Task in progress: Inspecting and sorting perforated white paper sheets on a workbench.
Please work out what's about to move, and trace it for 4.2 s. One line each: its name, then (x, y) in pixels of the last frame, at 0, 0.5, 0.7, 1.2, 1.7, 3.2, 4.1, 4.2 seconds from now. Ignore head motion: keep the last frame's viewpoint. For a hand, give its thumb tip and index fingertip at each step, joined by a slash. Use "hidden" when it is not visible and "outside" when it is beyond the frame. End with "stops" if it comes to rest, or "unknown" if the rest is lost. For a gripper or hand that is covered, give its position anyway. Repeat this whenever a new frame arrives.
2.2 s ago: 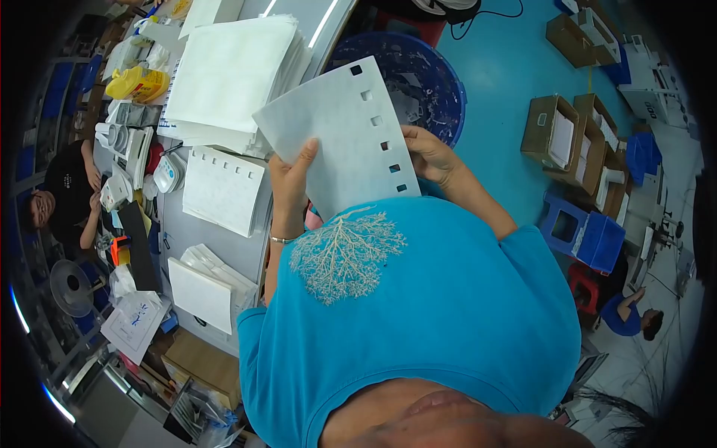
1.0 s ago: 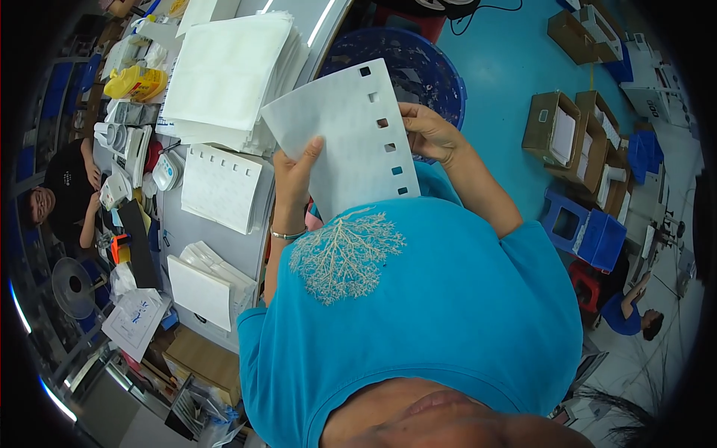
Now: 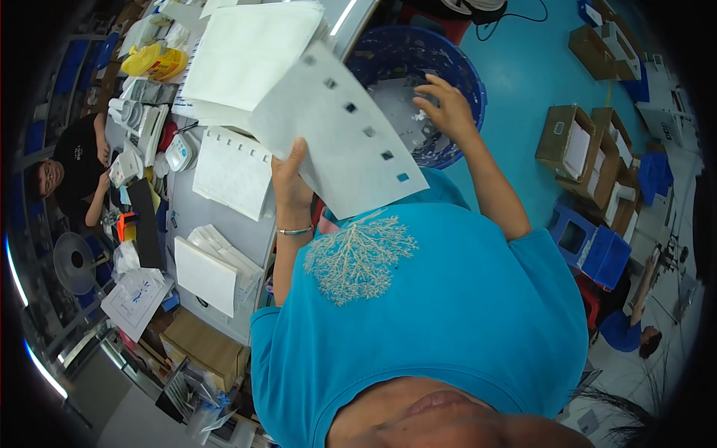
white perforated paper sheet: (336, 134) (217, 237) (212, 198) (231, 171) stops
left hand: (303, 136)/(303, 121) (208, 218)/(209, 203) (188, 212)/(196, 199) (262, 224)/(249, 217) (270, 241)/(280, 224) (249, 255)/(243, 237) (221, 300)/(214, 303) (221, 300)/(214, 303)
right hand: (422, 98)/(422, 91) (423, 105)/(417, 107) (403, 107)/(400, 114) (346, 115)/(349, 119) (173, 34)/(167, 24) (125, 159)/(133, 157) (198, 263)/(215, 261) (198, 263)/(215, 260)

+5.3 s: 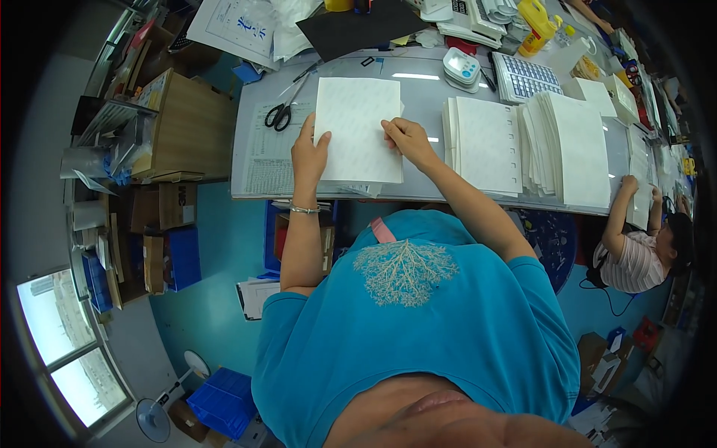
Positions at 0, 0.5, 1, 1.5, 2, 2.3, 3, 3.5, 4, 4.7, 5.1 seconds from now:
white perforated paper sheet: (358, 129) (360, 130) (359, 131) (358, 132) (368, 129) (445, 185) (528, 250) (535, 260) (536, 268) (529, 265) (545, 260)
left hand: (328, 132)/(314, 112) (329, 131)/(320, 118) (327, 135)/(318, 122) (323, 132)/(317, 129) (347, 132)/(336, 118) (429, 185)/(422, 164) (537, 241)/(532, 230) (548, 252)/(542, 242) (549, 261)/(544, 249) (535, 256)/(533, 247) (556, 242)/(550, 233)
right hand: (384, 122)/(388, 139) (384, 121)/(389, 139) (385, 122)/(389, 139) (384, 122)/(388, 138) (441, 101)/(424, 104) (538, 126)/(500, 104) (583, 268)/(581, 252) (581, 277)/(577, 267) (578, 281)/(579, 273) (578, 285)/(579, 269) (583, 277)/(585, 265)

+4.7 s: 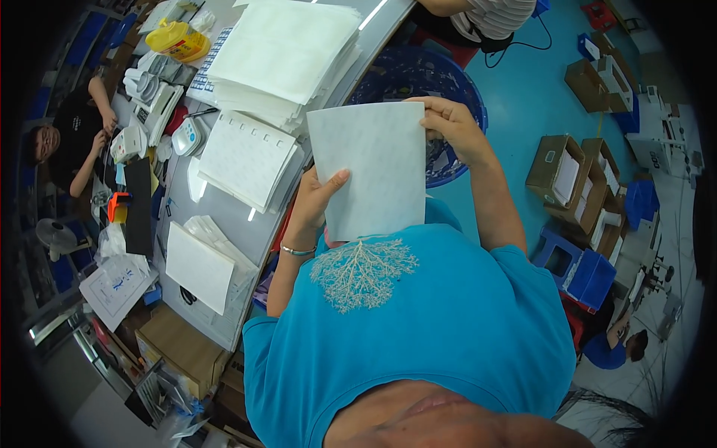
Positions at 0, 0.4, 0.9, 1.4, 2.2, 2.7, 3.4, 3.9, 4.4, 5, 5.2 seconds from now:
white perforated paper sheet: (371, 169) (375, 146) (329, 114) (360, 164) (377, 169) (408, 163) (355, 167) (340, 177) (377, 165) (391, 163) (387, 161)
left hand: (347, 171)/(348, 158) (328, 148)/(339, 132) (314, 152)/(314, 141) (334, 169)/(338, 152) (359, 168)/(358, 162) (388, 166)/(381, 145) (315, 183)/(316, 161) (315, 181)/(324, 172) (358, 162)/(357, 150) (369, 159)/(366, 152) (368, 159)/(362, 151)
right hand: (422, 117)/(405, 104) (420, 102)/(414, 87) (386, 142)/(385, 125) (422, 81)/(374, 82) (405, 107)/(400, 100) (425, 96)/(414, 94) (395, 93)/(378, 83) (377, 92)/(356, 112) (415, 127)/(409, 121) (430, 134)/(421, 139) (421, 138)/(413, 139)

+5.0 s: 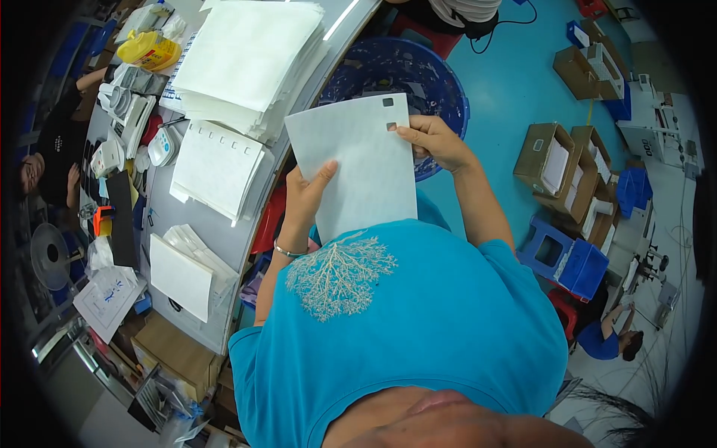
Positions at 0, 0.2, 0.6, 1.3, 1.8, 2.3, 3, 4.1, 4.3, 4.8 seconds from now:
white perforated paper sheet: (358, 164) (355, 162) (364, 155) (371, 146) (375, 140) (370, 136) (365, 130) (377, 135) (370, 138) (371, 139)
left hand: (334, 161)/(332, 153) (333, 161)/(329, 151) (346, 151)/(339, 145) (352, 140)/(344, 133) (351, 139)/(342, 133) (350, 136)/(340, 130) (348, 132)/(339, 127) (352, 138)/(340, 129) (349, 140)/(338, 133) (349, 142)/(339, 135)
right hand: (400, 130)/(391, 136) (391, 134)/(384, 135) (393, 134)/(389, 128) (405, 149)/(399, 148) (411, 148)/(409, 149) (410, 157)/(405, 155) (418, 163)/(410, 153) (422, 129)/(406, 125) (423, 124)/(414, 122) (434, 130)/(424, 126)

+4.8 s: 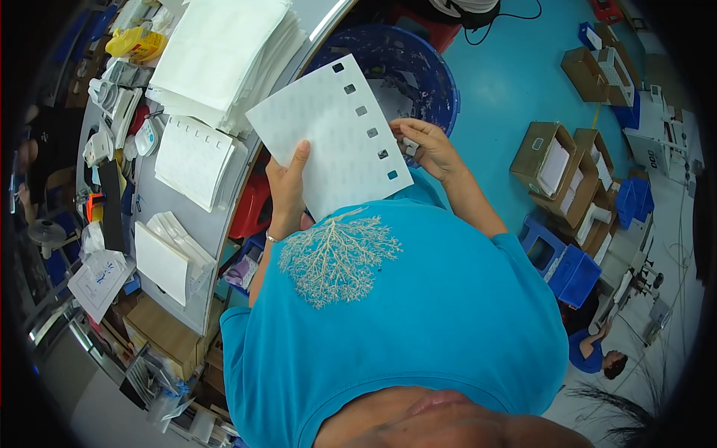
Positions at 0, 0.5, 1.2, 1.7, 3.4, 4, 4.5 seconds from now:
white perforated paper sheet: (332, 136) (314, 141) (298, 154) (197, 185) (195, 162) stops
white perforated paper sheet: (161, 262) (161, 262) (161, 262) (161, 262) (162, 265) (140, 283) (188, 196)
left hand: (305, 140)/(301, 131) (286, 149)/(281, 135) (267, 162)/(261, 146) (209, 171)/(211, 159) (183, 290)/(177, 292) (134, 291)/(132, 293) (181, 220)/(175, 198)
right hand: (403, 124)/(394, 120) (374, 140)/(366, 134) (348, 153)/(339, 142) (385, 108)/(377, 101) (184, 253)/(182, 249) (143, 263)/(122, 270) (199, 173)/(200, 151)

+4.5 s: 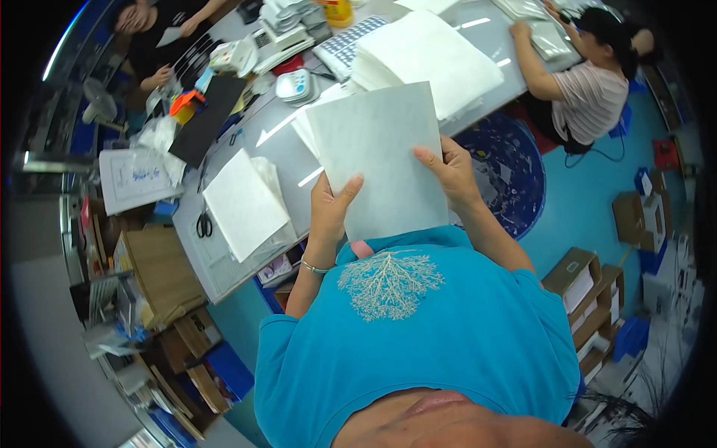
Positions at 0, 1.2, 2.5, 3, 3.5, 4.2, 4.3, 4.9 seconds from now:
white perforated paper sheet: (381, 161) (500, 202) (504, 198) (498, 197) (492, 195) (491, 192) (490, 193) (483, 186)
left hand: (357, 177)/(343, 154) (476, 193)/(473, 180) (484, 184)/(476, 178) (477, 182)/(471, 176) (472, 180)/(465, 172) (473, 204)/(463, 197) (474, 207)/(464, 198) (469, 200)/(460, 192)
right hand: (417, 152)/(413, 135) (529, 173)/(524, 168) (527, 190)/(522, 183) (516, 206)/(511, 193) (504, 219)/(498, 211) (499, 233)/(495, 214) (497, 231)/(497, 209) (489, 244)/(484, 234)

